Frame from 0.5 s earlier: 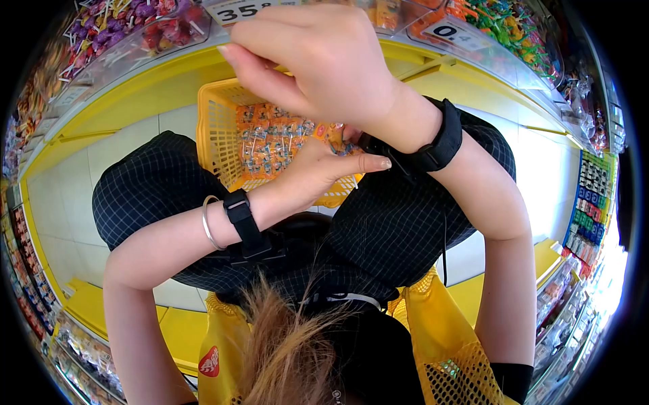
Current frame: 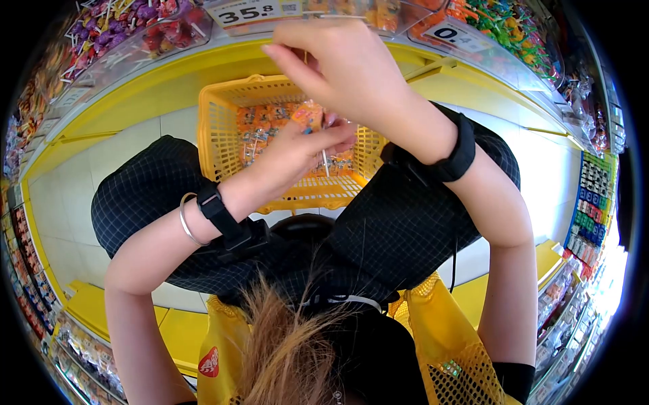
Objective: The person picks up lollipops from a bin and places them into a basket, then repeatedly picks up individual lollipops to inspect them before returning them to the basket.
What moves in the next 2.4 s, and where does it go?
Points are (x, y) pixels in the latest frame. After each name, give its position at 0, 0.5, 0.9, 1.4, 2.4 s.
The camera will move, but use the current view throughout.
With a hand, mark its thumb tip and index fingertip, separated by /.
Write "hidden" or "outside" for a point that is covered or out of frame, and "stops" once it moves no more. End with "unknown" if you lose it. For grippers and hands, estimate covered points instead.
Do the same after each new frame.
orange-wrapped lollipop: (311, 123) (277, 138) (277, 112) (287, 124) (299, 120)
left hand: (341, 120)/(347, 114) (308, 133)/(316, 143) (289, 116)/(295, 113) (277, 106)/(278, 95) (295, 110)/(291, 94)
right hand: (285, 56)/(290, 55) (295, 114)/(298, 107) (304, 102)/(309, 88) (290, 105)/(293, 100) (309, 106)/(302, 91)

